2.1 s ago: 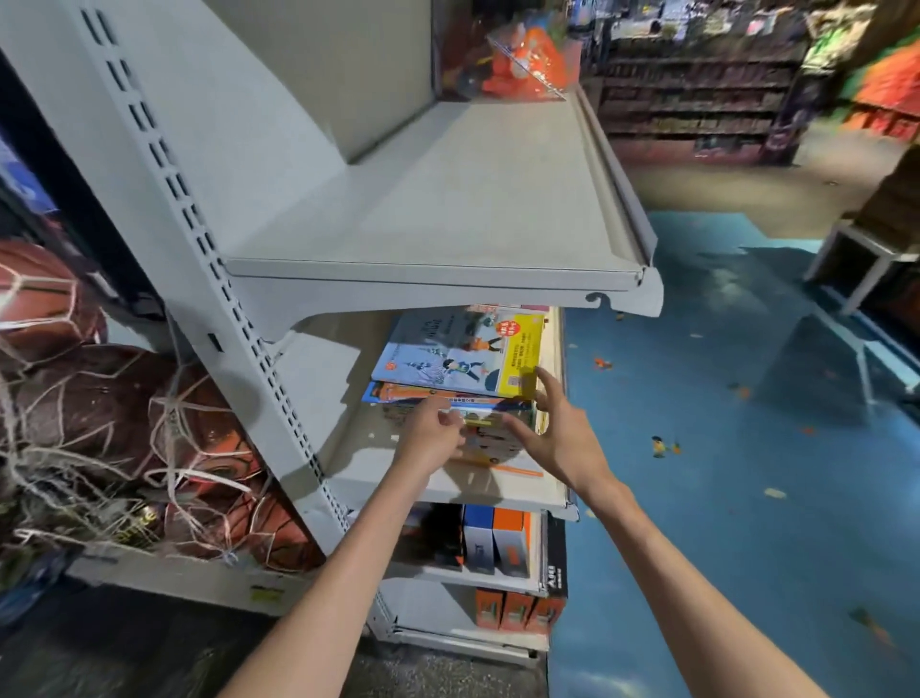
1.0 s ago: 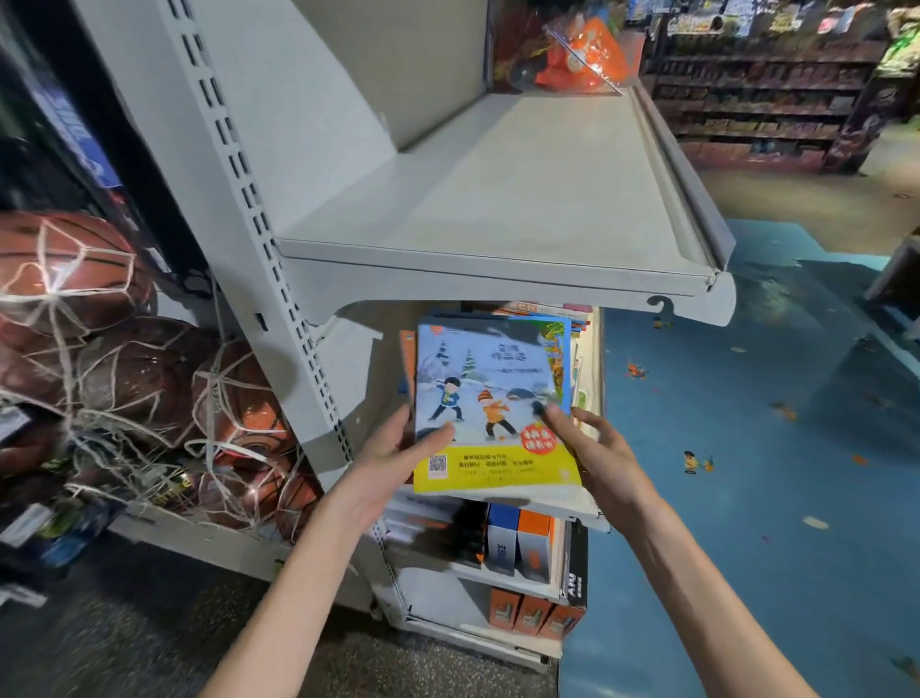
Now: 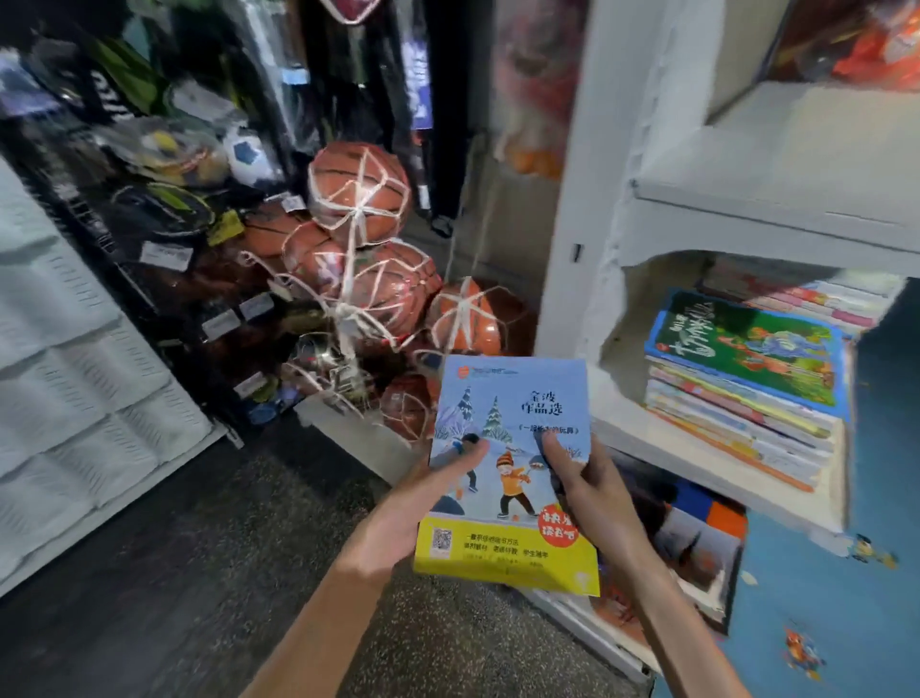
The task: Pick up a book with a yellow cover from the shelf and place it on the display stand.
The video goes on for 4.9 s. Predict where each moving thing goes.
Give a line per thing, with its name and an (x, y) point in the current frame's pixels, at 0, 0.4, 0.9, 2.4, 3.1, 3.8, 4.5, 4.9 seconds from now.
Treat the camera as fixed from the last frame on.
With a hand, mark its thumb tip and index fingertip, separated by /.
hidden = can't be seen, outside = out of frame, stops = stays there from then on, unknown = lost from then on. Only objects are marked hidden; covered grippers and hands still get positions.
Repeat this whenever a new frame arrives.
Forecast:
blue and yellow covered book bunch: (510, 472) (93, 464) outside outside outside outside outside outside
left hand: (485, 445)/(490, 439) (143, 457)/(154, 446) outside outside outside outside outside outside
right hand: (546, 431)/(542, 417) (202, 425)/(212, 418) outside outside outside outside outside outside

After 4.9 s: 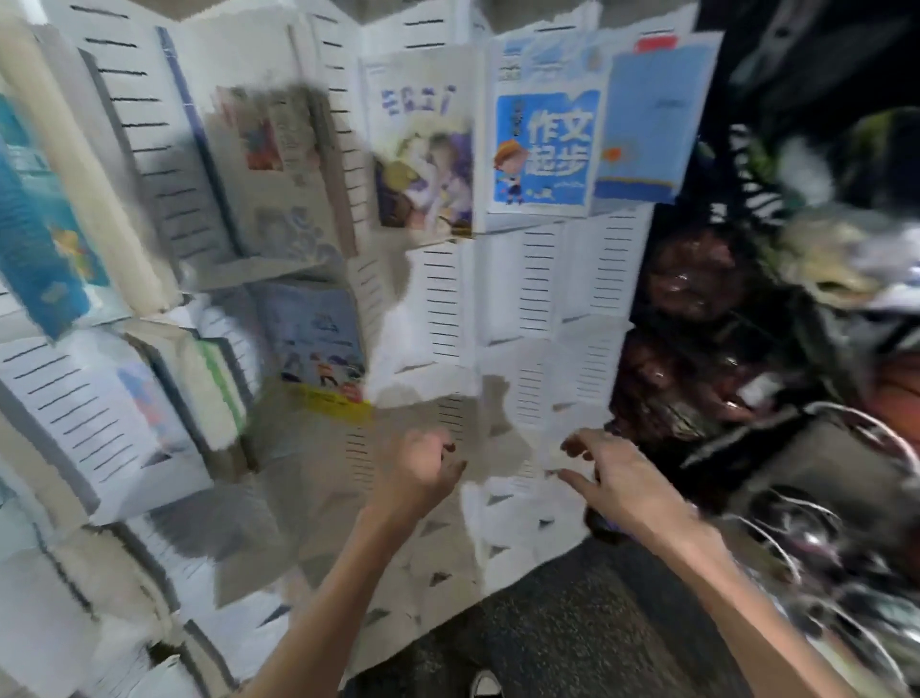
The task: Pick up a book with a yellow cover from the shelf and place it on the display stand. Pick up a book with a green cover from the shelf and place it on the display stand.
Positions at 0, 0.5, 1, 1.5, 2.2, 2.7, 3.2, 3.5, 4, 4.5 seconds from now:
left hand: (474, 450)/(450, 451) outside unknown
right hand: (558, 472)/(564, 454) outside unknown

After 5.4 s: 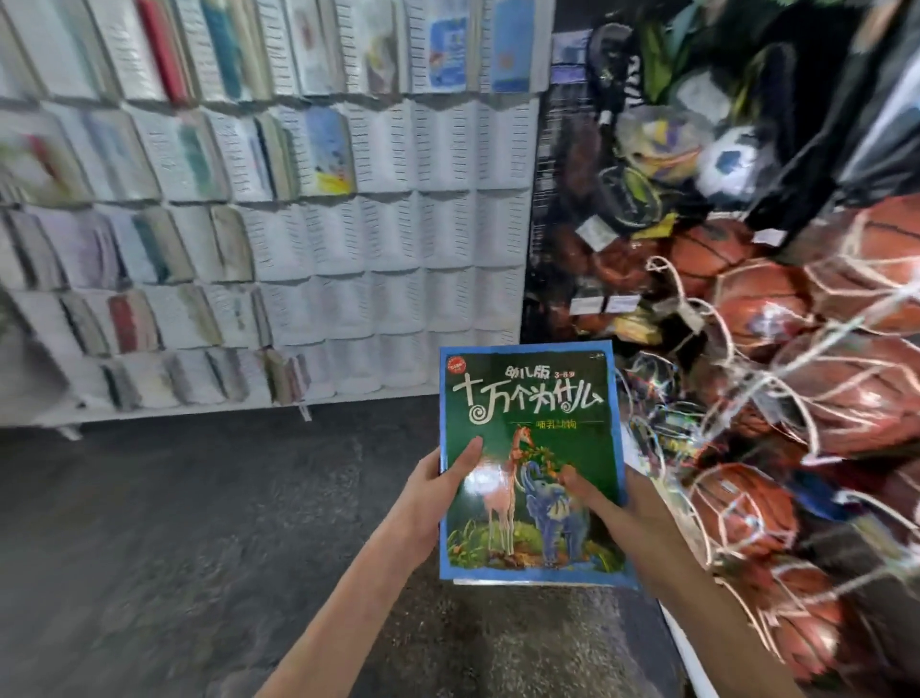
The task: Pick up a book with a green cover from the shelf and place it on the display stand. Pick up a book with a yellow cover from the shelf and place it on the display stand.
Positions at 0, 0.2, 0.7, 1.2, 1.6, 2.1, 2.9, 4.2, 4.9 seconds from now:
green covered book bunch with giraffe and elephant: (532, 463) (482, 411) (419, 268) (393, 224) (394, 190) (405, 162) (404, 170) (398, 160) (398, 160)
left hand: (482, 445)/(487, 448) (434, 394)/(442, 397) (386, 245)/(389, 251) (365, 204)/(366, 201) (369, 162)/(368, 167) (390, 137)/(380, 129) (398, 156)/(381, 136) (440, 209)/(439, 215) (587, 385)/(605, 383)
right hand: (567, 472)/(564, 452) (508, 407)/(507, 395) (437, 244)/(435, 243) (402, 208)/(401, 196) (394, 163)/(395, 155) (403, 146)/(408, 140) (410, 160)/(413, 159) (466, 226)/(482, 217) (605, 462)/(648, 461)

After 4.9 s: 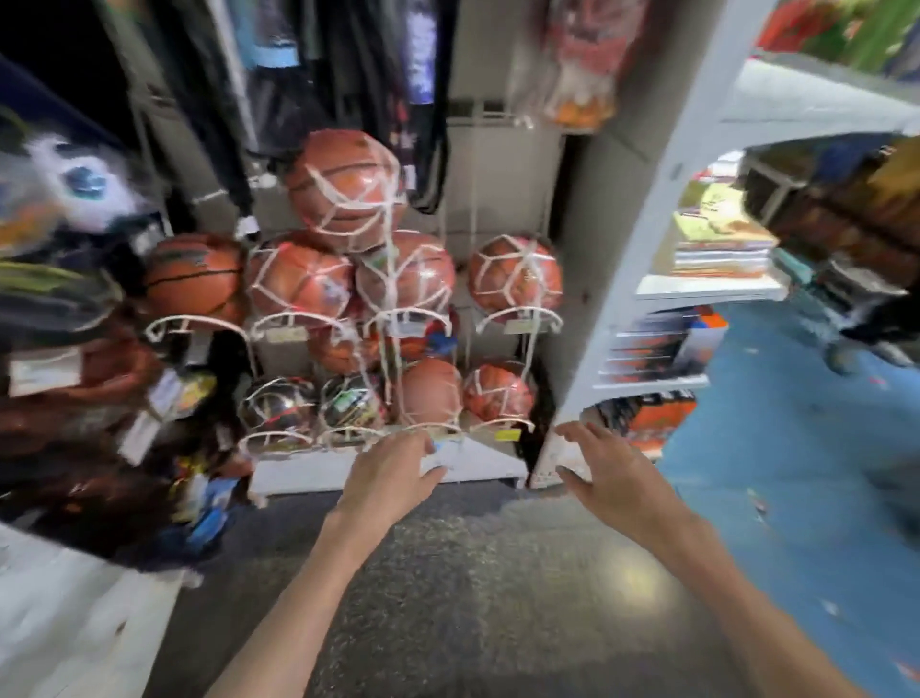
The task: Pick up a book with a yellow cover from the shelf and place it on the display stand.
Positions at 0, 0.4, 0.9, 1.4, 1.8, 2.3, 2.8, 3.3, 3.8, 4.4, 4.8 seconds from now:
yellow covered book bunch with cartoon boy: (722, 226) (722, 226) (722, 226) (722, 226) (722, 214) (739, 210) (744, 235) (754, 267) (697, 319) (516, 438) (265, 525)
left hand: (447, 462)/(437, 442) (663, 391)/(645, 381) (717, 305)/(703, 299) (724, 258)/(711, 257) (731, 251)/(715, 252) (748, 218)/(741, 240) (741, 237)/(717, 237) (746, 260)/(727, 259) (682, 330)/(663, 326) (500, 495)/(470, 475) (214, 606)/(188, 600)
right hand: (560, 471)/(557, 431) (760, 412)/(756, 385) (781, 307)/(776, 290) (769, 250)/(763, 225) (752, 250)/(742, 223) (768, 238)/(761, 233) (801, 239)/(769, 222) (768, 266)/(748, 266) (713, 310)/(687, 313) (526, 428)/(507, 412) (289, 497)/(269, 489)

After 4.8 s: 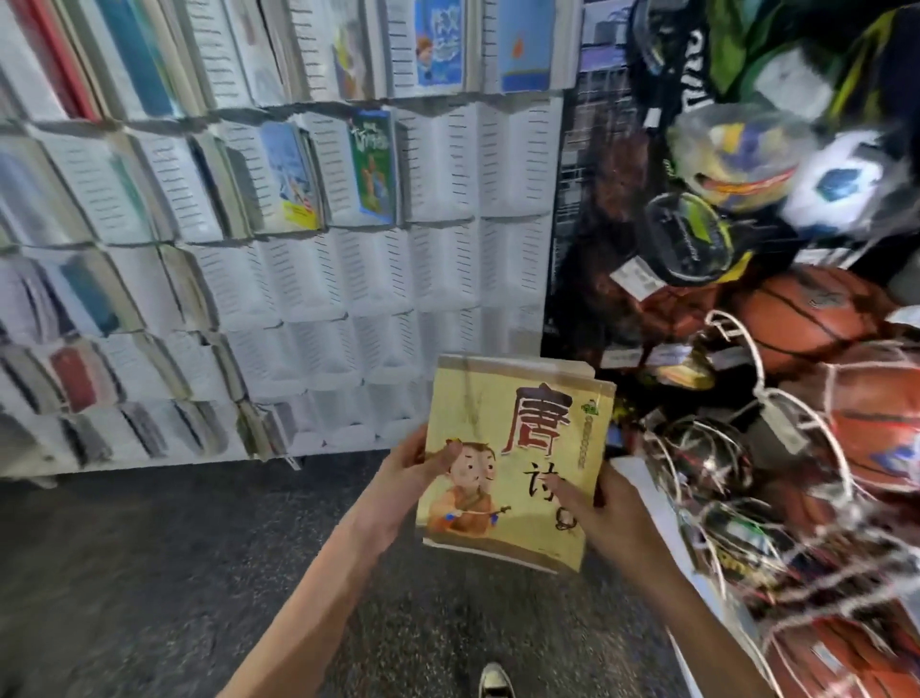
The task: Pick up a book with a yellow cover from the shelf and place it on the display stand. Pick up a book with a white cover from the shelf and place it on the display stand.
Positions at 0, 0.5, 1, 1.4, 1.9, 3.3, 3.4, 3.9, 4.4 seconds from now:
yellow covered book bunch with cartoon boy: (515, 463) (419, 306) (417, 221) (452, 172) (455, 151) (449, 146) (439, 148) (439, 148) hidden
left hand: (457, 448)/(463, 429) (383, 308)/(381, 298) (393, 226)/(397, 220) (430, 174)/(428, 168) (451, 166)/(437, 146) (445, 182)/(446, 185) (440, 189)/(439, 192) (490, 243)/(492, 244) (660, 466)/(664, 456)
right hand: (549, 479)/(553, 458) (443, 323)/(439, 312) (438, 235)/(440, 222) (469, 190)/(471, 181) (464, 161)/(475, 156) (472, 185)/(488, 182) (477, 192)/(492, 189) (526, 256)/(549, 252) (692, 571)/(736, 607)

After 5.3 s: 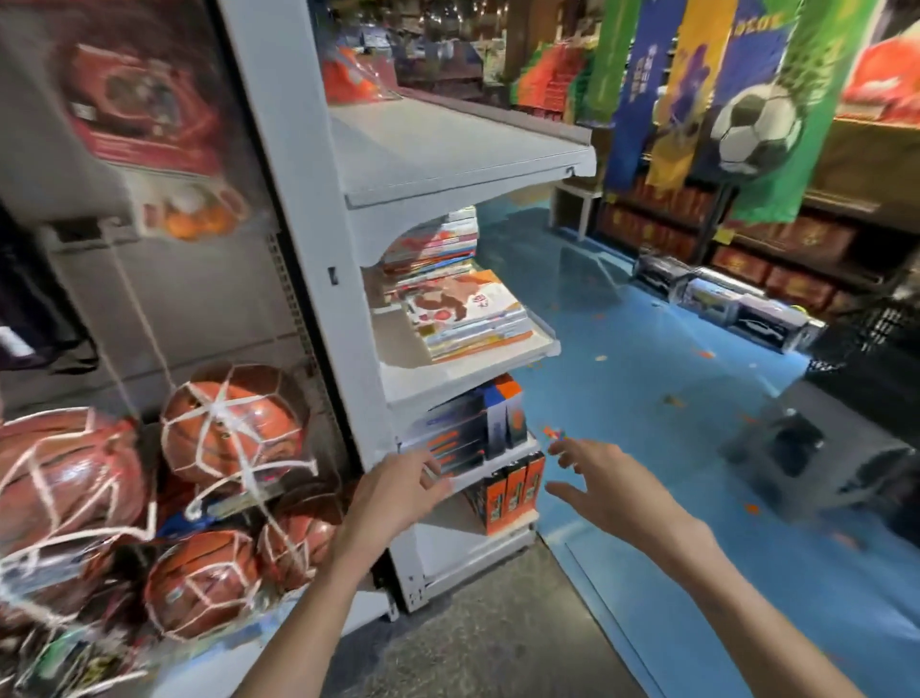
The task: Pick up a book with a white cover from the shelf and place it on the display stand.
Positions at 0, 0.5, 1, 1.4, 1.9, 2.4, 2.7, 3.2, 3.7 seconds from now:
white covered book bunch with girl illustration: (460, 304) (460, 304) (460, 304) (459, 299) (459, 291) (476, 314) (469, 329) (399, 438) outside
left hand: (454, 481)/(444, 476) (485, 358)/(479, 358) (473, 331)/(464, 332) (466, 327)/(461, 334) (459, 296)/(466, 317) (465, 307)/(452, 313) (469, 308)/(452, 313) (354, 423)/(346, 417) outside
right hand: (547, 488)/(549, 455) (527, 334)/(522, 311) (499, 318)/(490, 291) (498, 313)/(477, 287) (502, 307)/(473, 272) (522, 294)/(495, 275) (496, 307)/(480, 307) (420, 405)/(403, 396) (162, 646)/(135, 620)

